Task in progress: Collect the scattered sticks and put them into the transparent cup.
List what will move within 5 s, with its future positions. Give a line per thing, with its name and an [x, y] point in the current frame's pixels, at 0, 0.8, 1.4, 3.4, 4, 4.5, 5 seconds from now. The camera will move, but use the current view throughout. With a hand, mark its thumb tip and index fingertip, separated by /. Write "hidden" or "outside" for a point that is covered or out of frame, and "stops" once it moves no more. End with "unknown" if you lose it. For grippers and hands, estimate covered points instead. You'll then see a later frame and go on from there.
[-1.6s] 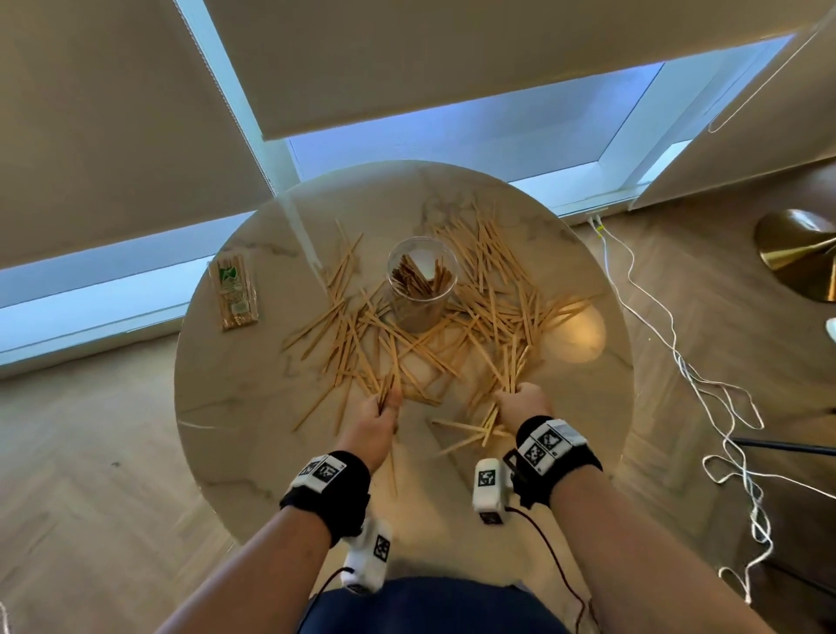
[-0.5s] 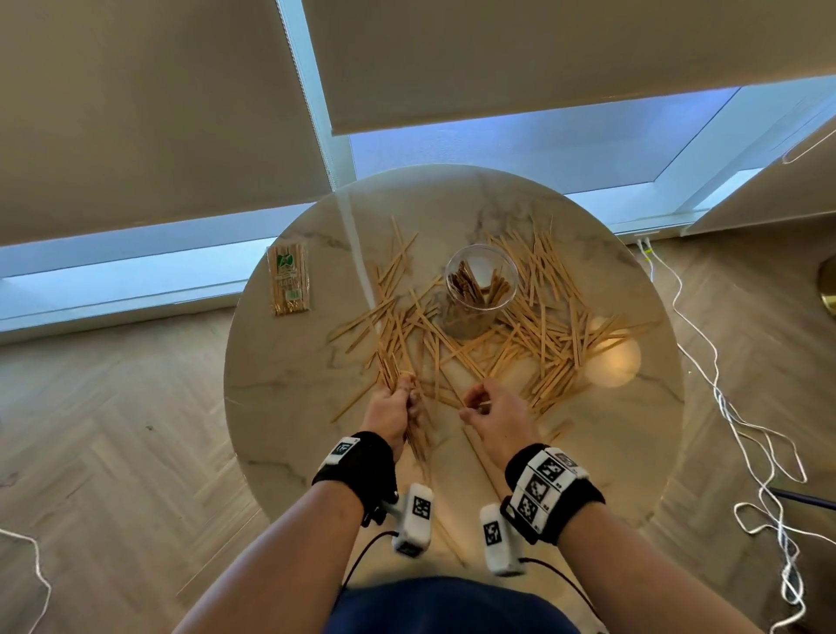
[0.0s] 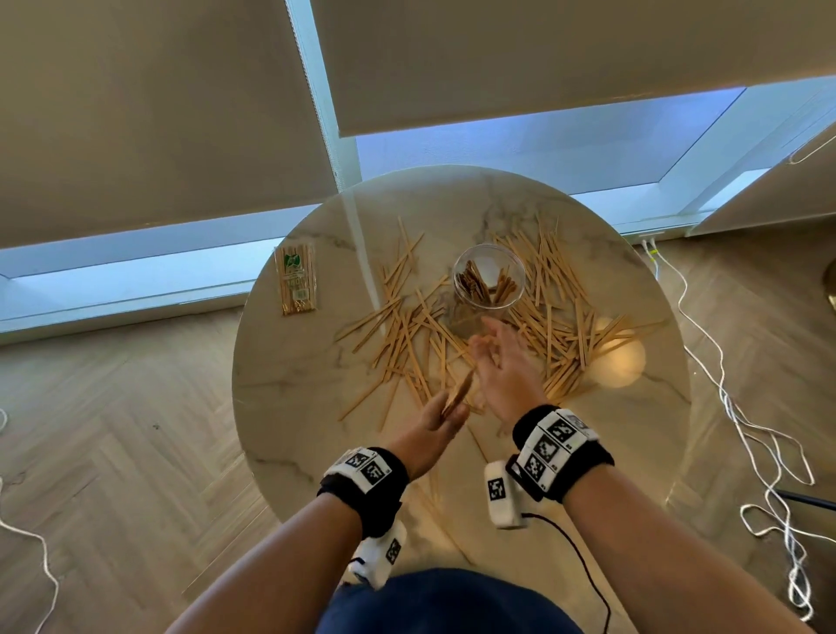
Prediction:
bundle of wooden sticks: [455, 396] [440, 412] [449, 407] [504, 294] hidden hidden hidden
left hand: [467, 408]/[464, 416] [418, 350]/[420, 358] [436, 347]/[434, 351] [512, 288]/[496, 290] [423, 548]/[437, 531] [369, 452]/[372, 429] [357, 471]/[366, 459]
right hand: [475, 337]/[477, 328] [432, 470]/[451, 424] [450, 432]/[463, 445] outside/[696, 633] [580, 511]/[580, 507] [490, 465]/[483, 452] [542, 459]/[539, 442]

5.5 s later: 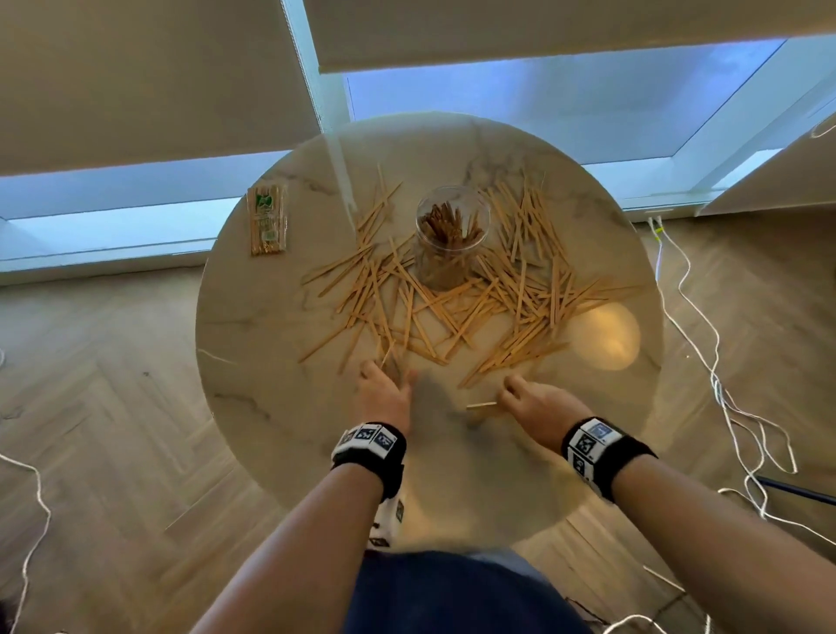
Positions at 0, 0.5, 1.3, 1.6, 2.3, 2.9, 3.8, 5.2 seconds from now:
bundle of wooden sticks: [385, 359] [372, 342] [372, 336] [381, 336] [352, 326] [410, 339] [369, 354] [383, 313]
left hand: [404, 369]/[375, 367] [363, 366]/[360, 360] [373, 334]/[390, 336] [382, 317]/[388, 330] [358, 321]/[371, 337] [437, 336]/[422, 359] [375, 329]/[376, 346] [401, 296]/[412, 318]
right hand: [527, 406]/[518, 406] [504, 397]/[504, 400] [390, 324]/[381, 335] [376, 358]/[373, 343] [509, 337]/[543, 342] [468, 392]/[464, 392] [548, 276]/[585, 286] [550, 268]/[556, 276]

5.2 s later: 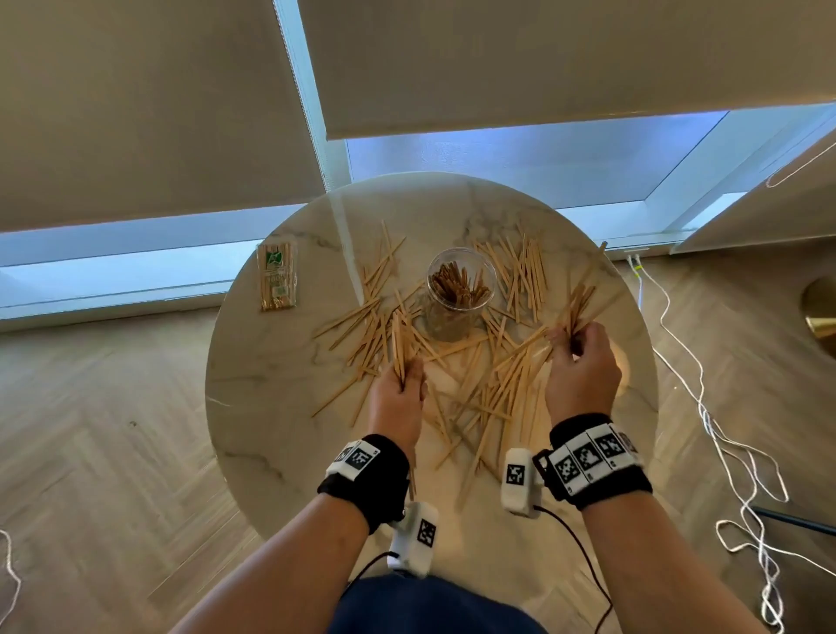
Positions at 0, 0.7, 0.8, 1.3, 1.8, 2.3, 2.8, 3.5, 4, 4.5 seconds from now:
bundle of wooden sticks: [401, 373] [389, 408] [376, 410] [424, 410] [391, 393] [407, 384] [401, 394] [416, 395] [457, 364] hidden
left hand: [417, 355]/[429, 376] [393, 371]/[403, 392] [374, 369]/[390, 393] [448, 419]/[448, 401] [361, 333]/[358, 325] [381, 345]/[380, 338] [373, 340]/[378, 344] [396, 331]/[403, 358] [451, 298]/[448, 305] unknown
right hand: [557, 328]/[562, 335] [399, 412]/[390, 408] [389, 422]/[380, 412] [412, 369]/[407, 398] [425, 394]/[415, 417] [399, 411]/[417, 399] [397, 419]/[420, 431] [407, 416]/[415, 418] [467, 427]/[483, 426] unknown

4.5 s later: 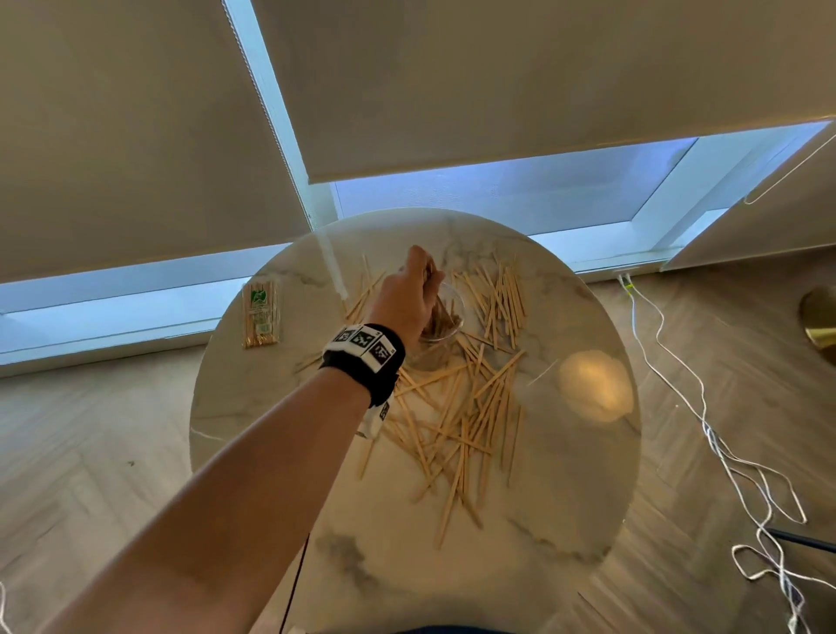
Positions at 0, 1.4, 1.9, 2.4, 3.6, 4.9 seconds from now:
bundle of wooden sticks: hidden hidden hidden hidden [350, 355] [380, 423]

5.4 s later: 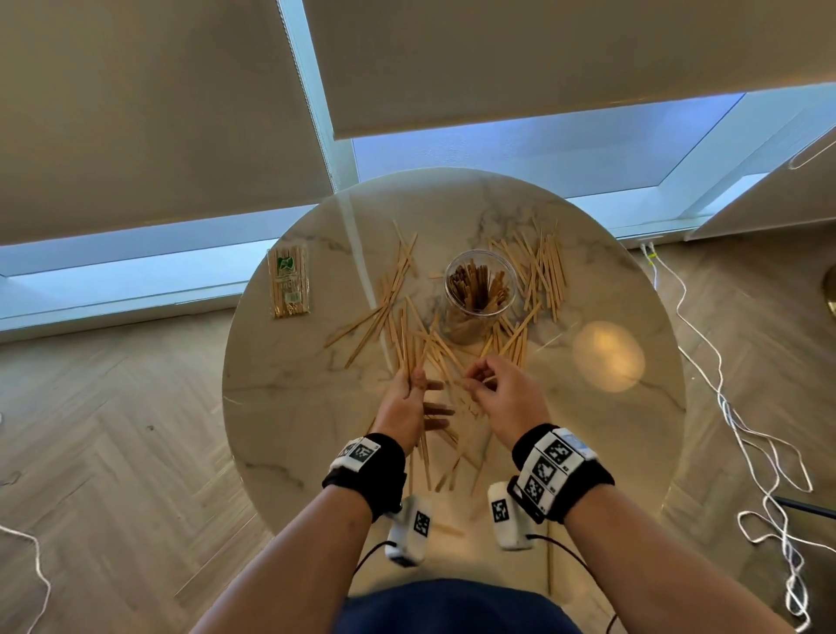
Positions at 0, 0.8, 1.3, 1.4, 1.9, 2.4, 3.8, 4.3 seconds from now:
bundle of wooden sticks: [414, 392] [454, 383] [403, 405] [407, 405] [389, 398] [452, 413] [409, 404] [371, 393]
left hand: [423, 371]/[431, 379] [455, 401]/[451, 415] [391, 361]/[406, 372] [391, 359]/[406, 370] [399, 376]/[412, 388] [451, 431]/[455, 438] [387, 414]/[378, 405] [374, 409]/[374, 415]
right hand: [465, 381]/[468, 377] [482, 359]/[491, 351] [419, 450]/[419, 451] [416, 458]/[420, 453] [467, 430]/[466, 440] [489, 365]/[484, 365] [448, 432]/[452, 424] [431, 436]/[438, 455]

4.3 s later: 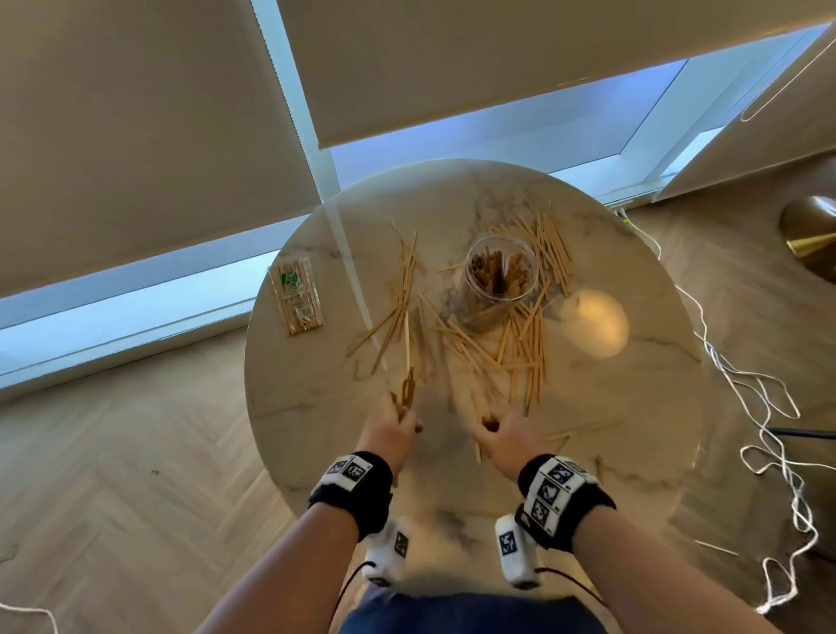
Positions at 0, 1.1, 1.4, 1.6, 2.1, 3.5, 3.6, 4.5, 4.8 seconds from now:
bundle of wooden sticks: [406, 395] [398, 422] [426, 399] [461, 377] [493, 413] [475, 408] [460, 410] [485, 404] [487, 398]
left hand: [412, 410]/[413, 417] [399, 376]/[411, 407] [433, 361]/[440, 385] [484, 353]/[478, 379] [496, 376]/[494, 394] [487, 372]/[489, 387] [446, 349]/[453, 365] [489, 353]/[472, 374] [475, 346]/[471, 377]
right hand: [474, 427]/[484, 445] [516, 335]/[547, 330] [535, 347]/[539, 354] [534, 366]/[538, 373] [501, 414]/[485, 394] [502, 345]/[487, 341] [487, 399]/[485, 370] [473, 435]/[489, 436] [487, 417]/[507, 423]

